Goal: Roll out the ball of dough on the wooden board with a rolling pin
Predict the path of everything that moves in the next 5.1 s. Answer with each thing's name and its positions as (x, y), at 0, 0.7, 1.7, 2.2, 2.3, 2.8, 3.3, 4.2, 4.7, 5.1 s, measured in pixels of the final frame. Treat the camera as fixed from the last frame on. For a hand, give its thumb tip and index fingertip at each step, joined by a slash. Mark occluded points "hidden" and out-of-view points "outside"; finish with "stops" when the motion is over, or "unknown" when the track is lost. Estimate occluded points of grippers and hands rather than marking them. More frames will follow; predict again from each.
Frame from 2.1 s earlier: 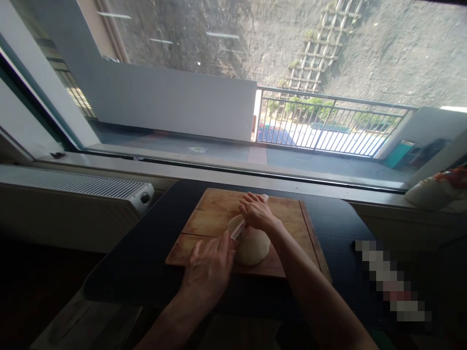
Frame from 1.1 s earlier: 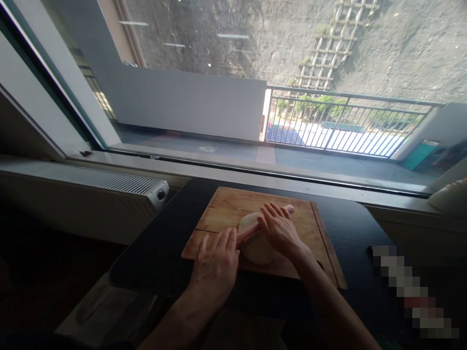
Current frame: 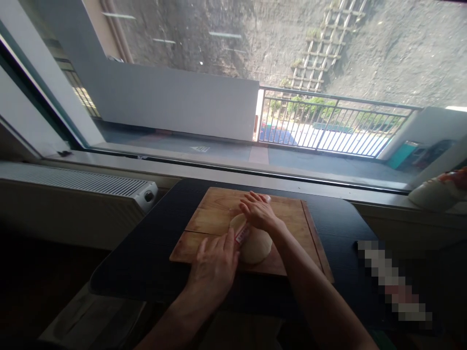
wooden rolling pin with label: (244, 230) (245, 229) (236, 225) (291, 207) (295, 210) (295, 213) (293, 211) (249, 220) (252, 223) (241, 215)
round of pale dough: (251, 241) (251, 241) (251, 241) (251, 241) (252, 237) (253, 236) (261, 232) (251, 233) stops
left hand: (233, 249)/(233, 230) (235, 250)/(237, 230) (223, 235)/(227, 220) (245, 215)/(244, 211) (249, 217)/(247, 214) (262, 220)/(255, 217) (255, 215)/(250, 216) (233, 230)/(231, 215) (236, 233)/(239, 218) (232, 229)/(234, 217)
right hand: (241, 206)/(241, 205) (250, 210)/(251, 205) (247, 213)/(246, 209) (297, 224)/(296, 215) (303, 224)/(303, 215) (304, 226)/(304, 216) (304, 227)/(304, 216) (267, 202)/(264, 204) (266, 216)/(265, 207) (236, 191)/(237, 191)

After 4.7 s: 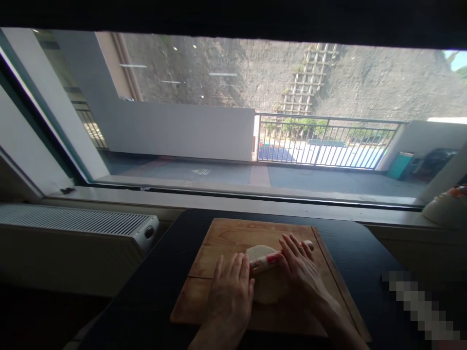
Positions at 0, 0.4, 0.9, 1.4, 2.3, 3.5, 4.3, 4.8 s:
wooden rolling pin with label: (265, 262) (251, 251) (254, 258) (263, 261) (250, 257) (255, 253) (265, 256) (249, 254)
left hand: (248, 276)/(250, 257) (243, 271)/(243, 255) (243, 276)/(244, 257) (248, 282)/(250, 261) (237, 281)/(239, 260) (237, 279)/(241, 257) (244, 272)/(245, 248) (241, 274)/(242, 254)
right hand: (279, 251)/(277, 239) (244, 223)/(245, 222) (257, 233)/(257, 229) (280, 252)/(280, 236) (254, 234)/(253, 227) (267, 252)/(264, 238) (275, 258)/(271, 243) (251, 228)/(249, 228)

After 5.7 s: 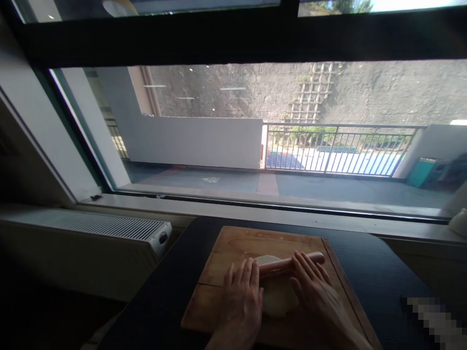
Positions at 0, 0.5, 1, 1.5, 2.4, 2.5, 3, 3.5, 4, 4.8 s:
wooden rolling pin with label: (276, 267) (253, 257) (272, 262) (283, 271) (275, 267) (265, 261) (286, 276) (273, 265) (268, 259) (271, 264)
left hand: (259, 286)/(259, 262) (249, 272)/(247, 256) (258, 278)/(258, 256) (263, 275)/(259, 253) (261, 279)/(262, 257) (260, 281)/(260, 260) (265, 279)/(264, 257) (259, 280)/(260, 261) (261, 276)/(261, 258) (265, 284)/(265, 263)
right hand: (291, 276)/(288, 256) (252, 232)/(252, 234) (282, 255)/(278, 251) (295, 288)/(290, 264) (286, 259)/(282, 254) (269, 231)/(267, 236) (302, 288)/(297, 269) (282, 255)/(277, 251) (268, 229)/(268, 235) (272, 236)/(272, 239)

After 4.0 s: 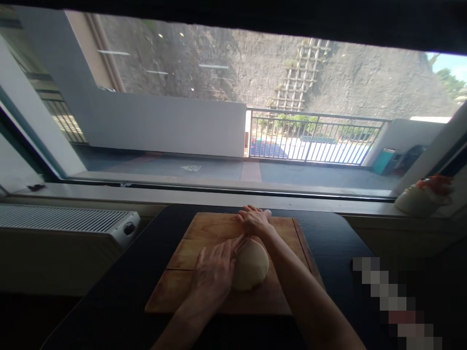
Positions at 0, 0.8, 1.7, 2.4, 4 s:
wooden rolling pin with label: (240, 242) (242, 247) (256, 261) (262, 265) (304, 249)
left hand: (231, 259)/(232, 242) (234, 265)/(236, 246) (240, 269)/(241, 250) (242, 271)/(244, 251) (247, 235)/(243, 231)
right hand: (241, 215)/(242, 220) (245, 221)/(245, 224) (263, 257)/(260, 245) (265, 263)/(262, 247) (315, 262)/(309, 248)

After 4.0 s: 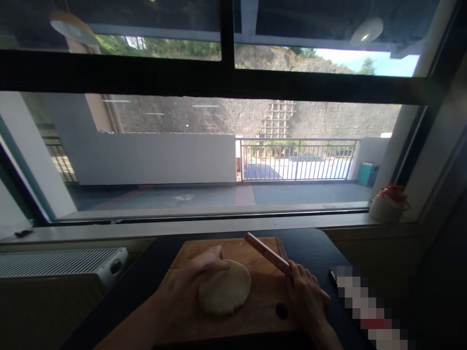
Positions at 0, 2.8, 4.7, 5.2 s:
wooden rolling pin with label: (282, 264) (230, 273) (219, 272) (229, 275)
right hand: (291, 276)/(287, 264) (237, 257)/(238, 249) (197, 247)/(204, 239) (236, 261)/(239, 249)

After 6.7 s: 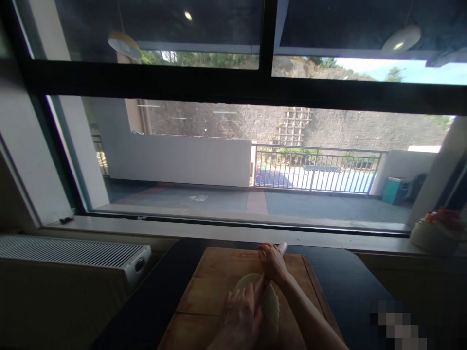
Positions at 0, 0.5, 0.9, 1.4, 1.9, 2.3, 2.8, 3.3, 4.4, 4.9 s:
wooden rolling pin with label: (261, 285) (228, 288) (241, 294) (244, 294) (237, 288) (249, 294) (250, 295) (245, 286) (247, 279) (247, 278)
left hand: (255, 307)/(257, 293) (215, 313)/(216, 295) (223, 311)/(226, 293) (223, 313)/(230, 289) (226, 307)/(229, 284) (238, 307)/(240, 286) (237, 305)/(240, 285) (242, 295)/(239, 284) unknown
right hand: (262, 250)/(257, 249) (234, 253)/(234, 256) (262, 283)/(264, 267) (267, 290)/(265, 272) (239, 255)/(240, 256) (272, 293)/(271, 277) (274, 295)/(270, 279) (256, 261)/(253, 268) (257, 260)/(253, 260) (254, 251)/(253, 250)

